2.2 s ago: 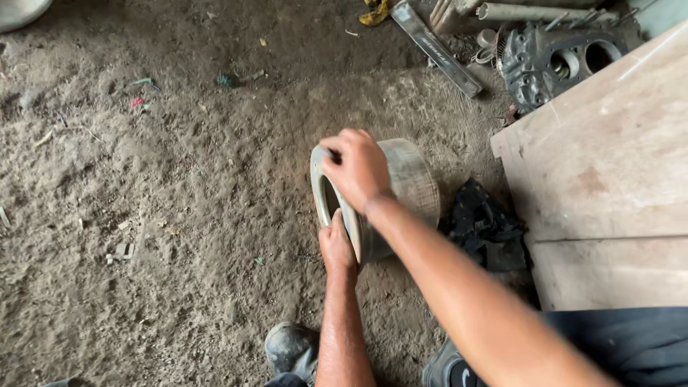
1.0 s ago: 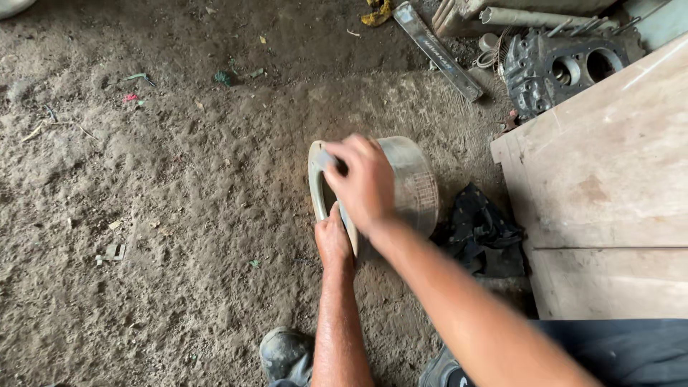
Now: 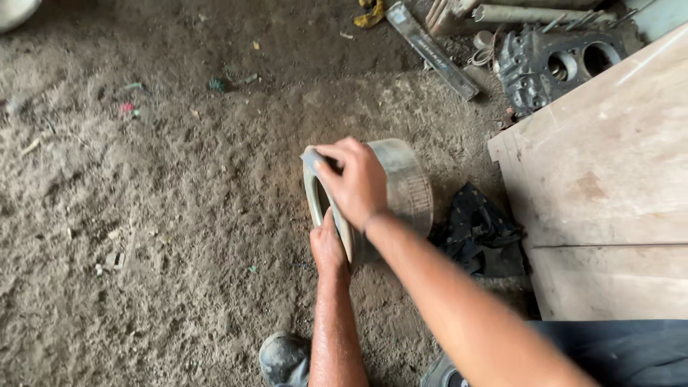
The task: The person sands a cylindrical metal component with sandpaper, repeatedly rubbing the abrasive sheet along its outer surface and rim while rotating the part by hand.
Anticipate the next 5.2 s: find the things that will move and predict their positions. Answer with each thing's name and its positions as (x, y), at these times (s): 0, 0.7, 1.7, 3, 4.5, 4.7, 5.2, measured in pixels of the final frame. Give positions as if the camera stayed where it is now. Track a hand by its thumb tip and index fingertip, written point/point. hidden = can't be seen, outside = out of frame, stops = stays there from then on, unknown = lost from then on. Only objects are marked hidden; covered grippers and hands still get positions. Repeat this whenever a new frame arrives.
flanged metal cylinder: (374, 201) (366, 199) (360, 223) (366, 180) (357, 195) (358, 187) (359, 189)
sandpaper sheet: (318, 162) (341, 253) (353, 219) (324, 155) (307, 147) (333, 186) (318, 153)
left hand: (329, 209)/(348, 221) (302, 215)/(329, 215) (341, 214)/(325, 205) (317, 213)/(327, 200) (303, 185)/(328, 200) (300, 176)/(325, 191) (300, 176)/(325, 189)
right hand: (318, 161)/(320, 148) (347, 248)/(351, 220) (389, 252)/(379, 219) (322, 203)/(329, 149) (297, 155)/(304, 131) (328, 235)/(335, 171) (308, 189)/(318, 139)

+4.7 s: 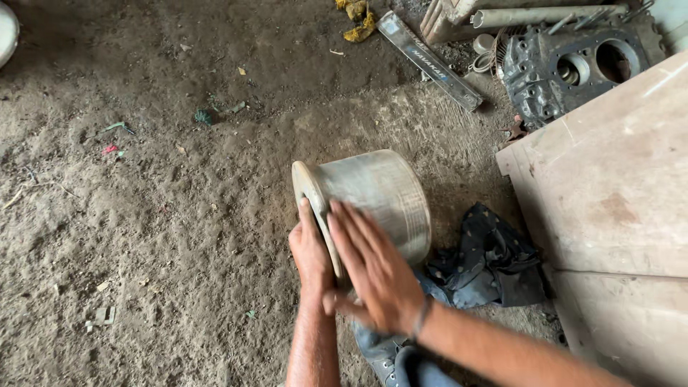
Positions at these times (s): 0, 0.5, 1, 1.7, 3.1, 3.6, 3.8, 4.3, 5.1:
sandpaper sheet: (337, 236) (318, 195) (311, 177) (323, 205) (327, 221) (332, 229) (308, 172) (302, 170) (312, 200)
left hand: (301, 207)/(330, 220) (301, 207)/(330, 218) (300, 200)/(330, 212) (304, 202)/(335, 213) (314, 205)/(338, 216) (312, 198)/(338, 217) (311, 200)/(340, 213) (322, 248)/(351, 263) (317, 235)/(346, 231)
right hand: (333, 300)/(339, 217) (307, 242)/(317, 175) (303, 204)/(316, 159) (328, 266)/(328, 195) (340, 251)/(327, 221) (343, 257)/(332, 232) (324, 190)/(313, 169) (317, 189)/(305, 169) (328, 227)/(316, 207)

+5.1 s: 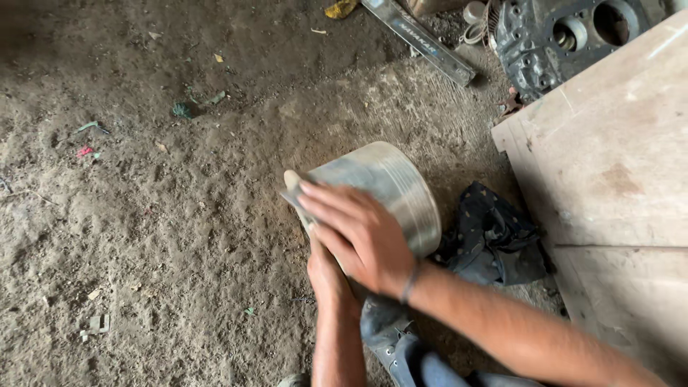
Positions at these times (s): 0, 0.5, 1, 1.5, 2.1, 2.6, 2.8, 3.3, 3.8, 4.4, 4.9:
flanged metal cylinder: (368, 207) (369, 209) (374, 205) (371, 200) (366, 203) (366, 204) (367, 202) (370, 200) (367, 192) (364, 194) (366, 188)
sandpaper sheet: (299, 198) (291, 174) (294, 171) (306, 192) (313, 176) (312, 178) (316, 183) (319, 187) (318, 190) (305, 174) (313, 190)
left hand: (309, 232)/(340, 225) (311, 211)/(342, 217) (315, 206)/(346, 213) (312, 202)/(340, 202) (306, 193)/(333, 193) (308, 196)/(338, 196) (311, 202)/(339, 202) (314, 201)/(341, 201) (306, 185)/(329, 183) stops
right hand: (316, 226)/(303, 205) (306, 190)/(294, 178) (301, 183)/(293, 168) (323, 217)/(313, 196) (313, 180)/(305, 165) (314, 185)/(309, 164) (310, 184)/(307, 168) (322, 198)/(308, 177) (321, 200)/(312, 173) (314, 178)/(304, 155) (315, 210)/(311, 185)

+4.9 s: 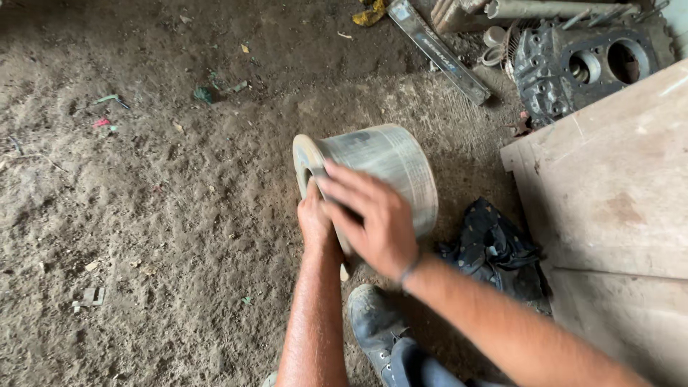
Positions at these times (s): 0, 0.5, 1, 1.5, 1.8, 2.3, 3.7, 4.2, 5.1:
sandpaper sheet: (325, 185) (331, 212) (333, 227) (328, 213) (311, 166) (316, 176) (318, 177) (309, 162) (327, 197)
left hand: (311, 180)/(332, 182) (311, 182)/(335, 188) (309, 182)/(334, 189) (313, 185)/(334, 193) (315, 187)/(336, 194) (322, 193)/(334, 193) (316, 192)/(331, 194) (314, 193)/(329, 196) (326, 197)/(335, 198)
right hand: (325, 205)/(323, 180) (335, 243)/(331, 222) (336, 257)/(334, 235) (330, 235)/(326, 212) (317, 186)/(308, 169) (323, 197)/(314, 183) (328, 206)/(317, 192) (317, 177)/(308, 168) (330, 216)/(320, 199)

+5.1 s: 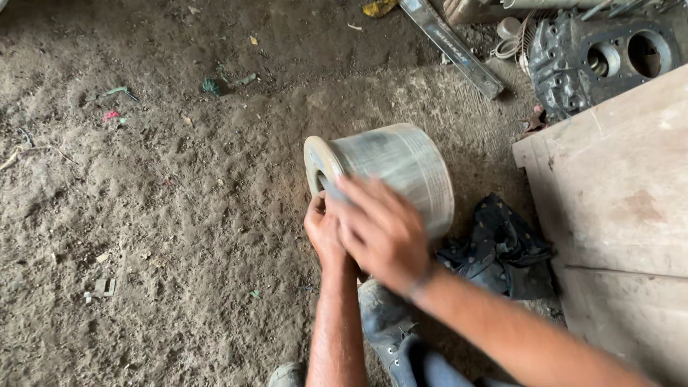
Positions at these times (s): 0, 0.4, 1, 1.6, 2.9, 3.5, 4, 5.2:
flanged metal cylinder: (383, 190) (387, 197) (383, 194) (377, 194) (378, 197) (373, 192) (374, 181) (386, 204)
sandpaper sheet: (334, 191) (342, 210) (348, 217) (357, 213) (362, 220) (328, 157) (357, 192) (340, 156)
left hand: (332, 192)/(341, 193) (337, 201)/(346, 203) (328, 192)/(338, 194) (325, 196)/(335, 195) (327, 200)/(338, 199) (319, 193)/(329, 192) (329, 215)/(353, 230) (331, 225)/(359, 236)
right hand: (337, 211)/(327, 194) (346, 236)/(343, 213) (356, 243)/(348, 218) (358, 232)/(356, 198) (346, 305)/(362, 220) (327, 225)/(339, 160) (353, 254)/(363, 192) (334, 173)/(343, 138)

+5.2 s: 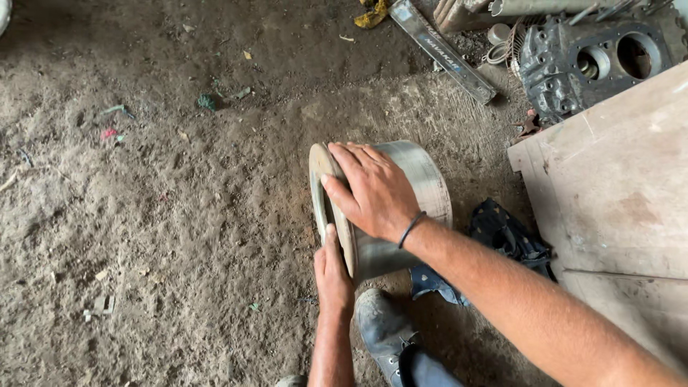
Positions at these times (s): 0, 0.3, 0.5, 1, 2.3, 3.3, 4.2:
flanged metal cylinder: (382, 210) (382, 208) (383, 210) (384, 213) (394, 223) (391, 219) (387, 217)
sandpaper sheet: (334, 163) (334, 164) (335, 167) (356, 215) (327, 198) (328, 192) (320, 177)
left hand: (328, 232)/(356, 242) (355, 237)/(342, 224) (371, 239)/(351, 229) (336, 253)/(358, 244) (343, 272)/(357, 263) (341, 260)/(367, 262) (333, 240)/(361, 249)
right hand: (328, 181)/(337, 146) (331, 172)/(337, 144) (340, 174)/(336, 151) (355, 267)/(358, 218) (339, 228)/(325, 203) (347, 230)/(333, 197) (333, 195)/(319, 164)

